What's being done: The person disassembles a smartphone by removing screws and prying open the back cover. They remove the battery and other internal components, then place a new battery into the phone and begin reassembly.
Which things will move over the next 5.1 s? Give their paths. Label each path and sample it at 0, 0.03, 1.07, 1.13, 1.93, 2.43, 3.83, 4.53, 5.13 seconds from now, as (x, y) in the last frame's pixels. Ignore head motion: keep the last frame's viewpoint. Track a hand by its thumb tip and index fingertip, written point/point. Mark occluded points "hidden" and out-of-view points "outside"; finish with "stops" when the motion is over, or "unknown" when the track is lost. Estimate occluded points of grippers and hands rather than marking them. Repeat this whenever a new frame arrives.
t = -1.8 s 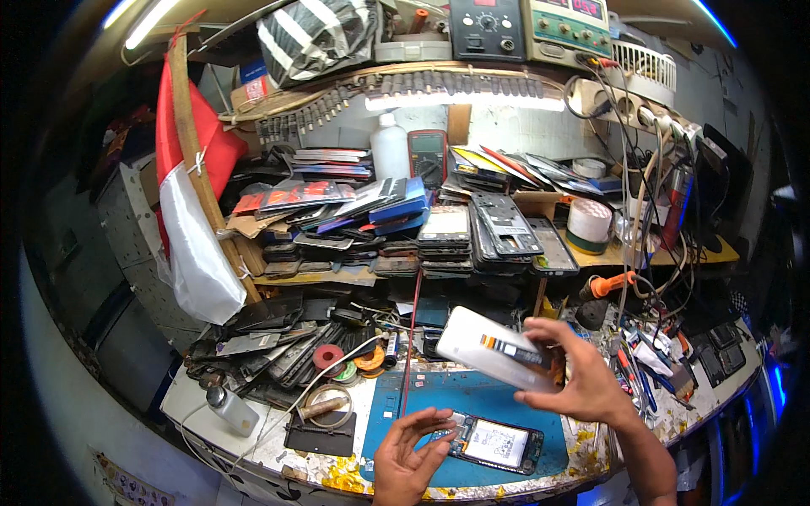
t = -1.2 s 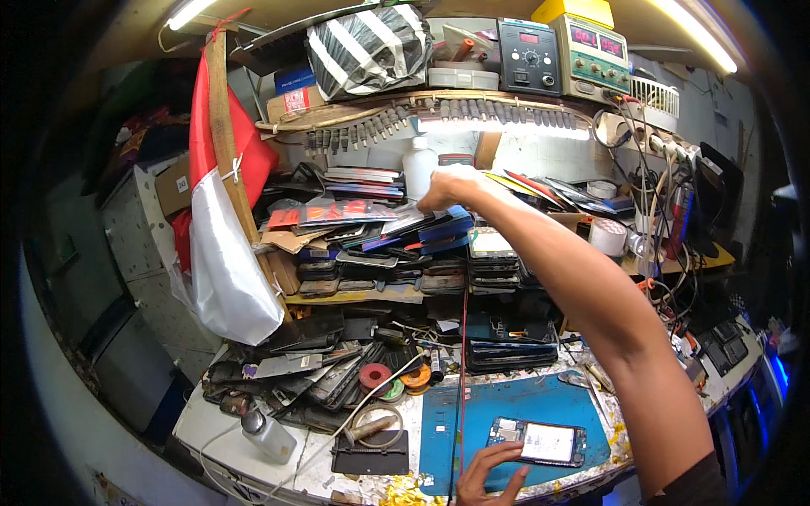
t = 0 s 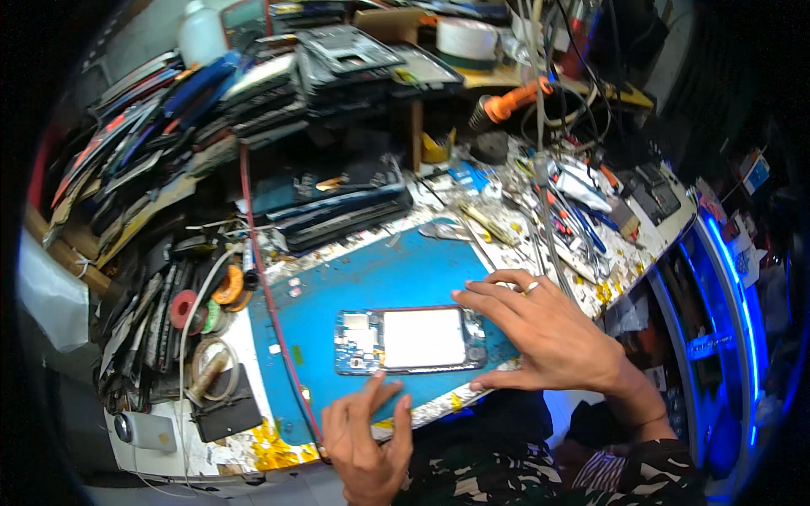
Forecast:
opened Samsung smartphone: (410, 340) (410, 340) (410, 352) (411, 351) (407, 350) (404, 348) (418, 336) (414, 335) (420, 358)
left hand: (393, 402)/(378, 378) (395, 403)/(379, 378) (453, 432)/(403, 380) (454, 429)/(405, 380) (451, 440)/(423, 418) (445, 433)/(426, 420) (445, 390)/(383, 376) (434, 379)/(368, 376) (451, 435)/(411, 429)
right hand: (474, 374)/(467, 292) (475, 375)/(468, 294) (480, 418)/(474, 409) (479, 418)/(474, 411) (469, 423)/(464, 406) (465, 416)/(462, 395) (460, 378)/(472, 342) (454, 376)/(465, 341) (476, 434)/(504, 376)

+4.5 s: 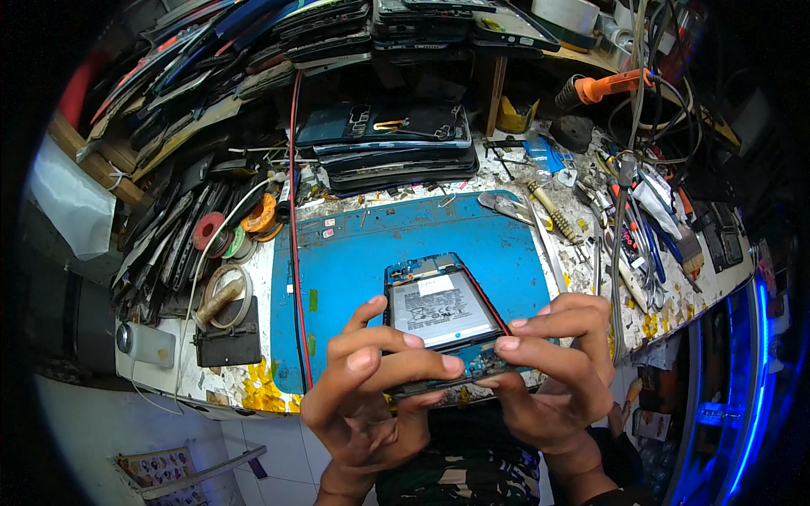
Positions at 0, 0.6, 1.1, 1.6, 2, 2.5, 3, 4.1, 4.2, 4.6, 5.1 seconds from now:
opened Samsung smartphone: (440, 316) (441, 340) (438, 344) (438, 345) (441, 342) (446, 340) (446, 337) (435, 342) stops
left hand: (447, 372)/(369, 356) (447, 432)/(405, 418) (439, 440)/(419, 438) (442, 441)/(418, 444) (441, 438)/(410, 439) (465, 442)/(413, 425) (466, 437)/(412, 425) (444, 438)/(444, 445) (441, 440)/(456, 442) (443, 440)/(456, 444) (445, 442)/(458, 448)
right hand: (471, 373)/(495, 342) (473, 438)/(524, 389) (475, 442)/(513, 405) (473, 440)/(513, 407) (468, 440)/(521, 401) (473, 440)/(528, 390) (474, 435)/(527, 387) (480, 446)/(507, 389) (481, 439)/(505, 391) (488, 433)/(509, 391) (487, 433)/(498, 392)

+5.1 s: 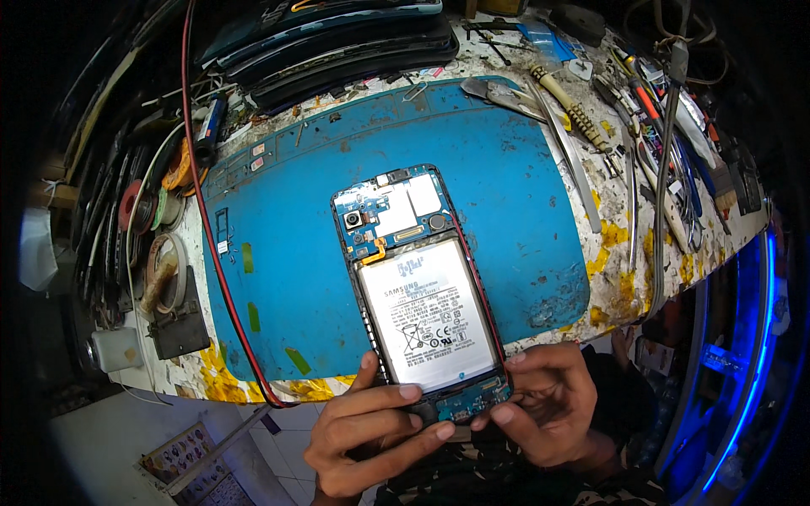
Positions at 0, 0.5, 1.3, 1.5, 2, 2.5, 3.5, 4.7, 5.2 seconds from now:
opened Samsung smartphone: (418, 295) (418, 293) (422, 295) (421, 294) (420, 293) (421, 294) (406, 284) (402, 239) (402, 239)
cream-handled screwdriver: (571, 109) (571, 109) (571, 109) (571, 109) (571, 109) (571, 109) (571, 109) (583, 259) (590, 297)
left hand: (441, 423)/(457, 440) (440, 423)/(455, 436) (442, 427)/(425, 445) (441, 428)/(425, 443) (438, 431)/(425, 441) (441, 428)/(427, 448) (417, 403)/(411, 414) (473, 372)/(457, 343) (467, 351)/(470, 330)
right hand: (494, 412)/(507, 358) (491, 407)/(508, 354) (497, 413)/(513, 355) (497, 420)/(511, 353) (498, 420)/(510, 353) (493, 419)/(512, 356) (527, 387)/(541, 332) (508, 334)/(534, 249) (545, 361)/(539, 254)

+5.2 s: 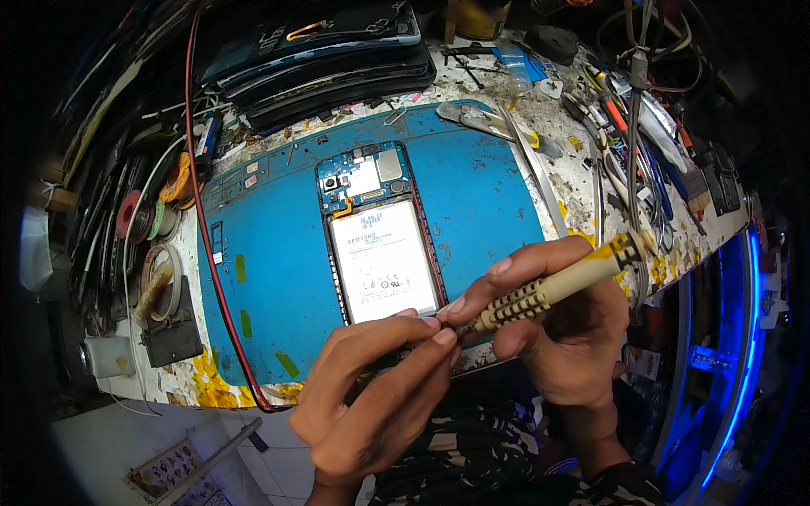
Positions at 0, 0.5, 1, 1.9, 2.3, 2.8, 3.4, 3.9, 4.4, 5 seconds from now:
cream-handled screwdriver: (547, 291) (549, 298) (509, 268) (584, 121) (604, 158) (643, 187) stops
metal tweezers: (600, 221) (600, 221) (600, 221) (600, 221) (600, 221) (602, 197) (567, 357) (517, 394) (461, 378) (610, 346)
left hand: (444, 352)/(444, 329) (442, 338)/(438, 327) (395, 319)/(385, 317) (283, 335)/(273, 326) (293, 338)/(283, 329) (363, 346)/(342, 338) (427, 368)/(416, 317) (427, 366)/(426, 321) (421, 362)/(424, 321) (417, 359)/(418, 336)
right hand: (508, 347)/(504, 259) (485, 363)/(495, 273) (483, 317)/(486, 271) (587, 154)/(595, 134) (620, 177)/(625, 148) (602, 226)/(614, 194) (547, 372)/(582, 336) (482, 408)/(507, 384) (465, 402)/(464, 391) (549, 354)/(575, 327)

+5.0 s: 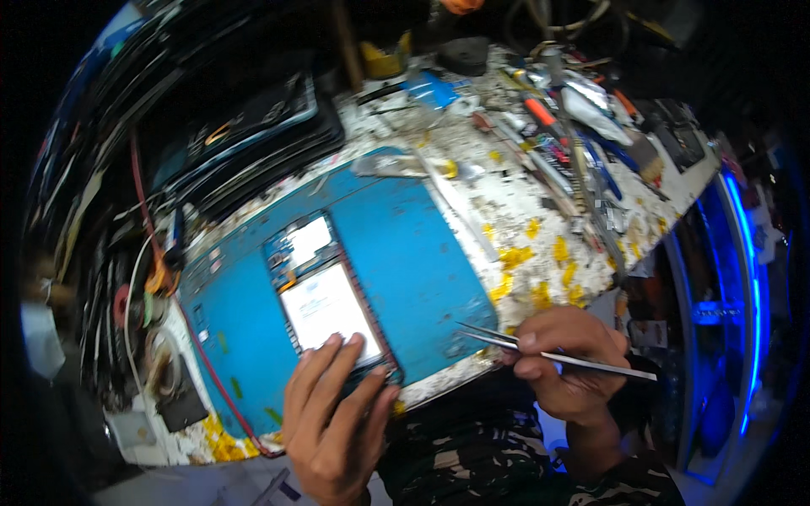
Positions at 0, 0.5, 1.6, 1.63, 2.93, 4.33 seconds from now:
cream-handled screwdriver: (578, 190) (578, 190) (578, 190) (578, 190) (550, 258) (437, 304)
metal tweezers: (557, 354) (476, 417) (496, 220) (493, 218) (477, 208) (477, 208)
left hand: (385, 394)/(378, 375) (386, 386)/(381, 371) (403, 394)/(382, 353) (398, 392)/(382, 354) (411, 409)/(380, 370) (425, 416)/(409, 373)
right hand: (495, 373)/(514, 344) (443, 421)/(448, 404) (518, 274)/(533, 273) (517, 262)/(534, 263) (487, 306)/(584, 160) (395, 364)/(454, 189)

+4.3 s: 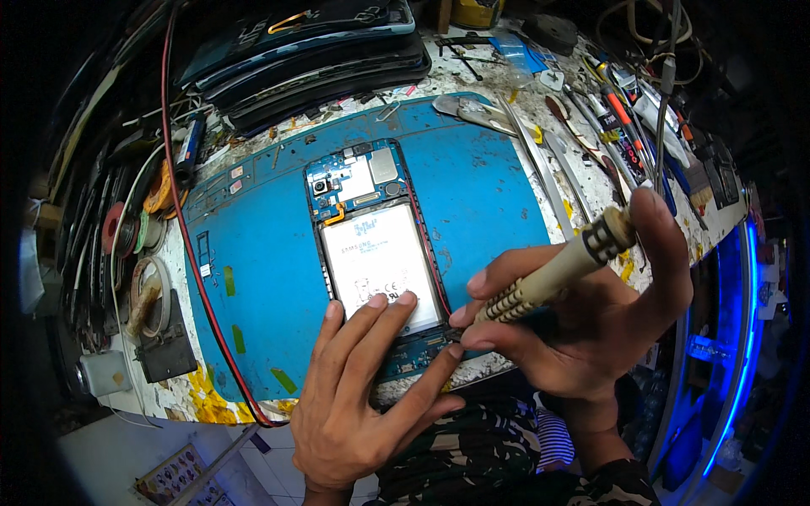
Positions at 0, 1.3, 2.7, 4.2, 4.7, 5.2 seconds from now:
cream-handled screwdriver: (547, 276) (509, 384) hidden (545, 201) stops
metal tweezers: (570, 181) (570, 181) (570, 181) (570, 181) (570, 181) (661, 349)
left hand: (459, 398)/(456, 349) (430, 377)/(392, 303) (453, 363)/(376, 278) (217, 297)/(182, 261) (209, 297)/(175, 257) (327, 380)/(253, 348)
right hand: (460, 339)/(632, 154) (511, 439)/(465, 388) (456, 423)/(448, 365) (594, 197)/(594, 156) (597, 221)/(599, 188) (689, 331)/(678, 307)

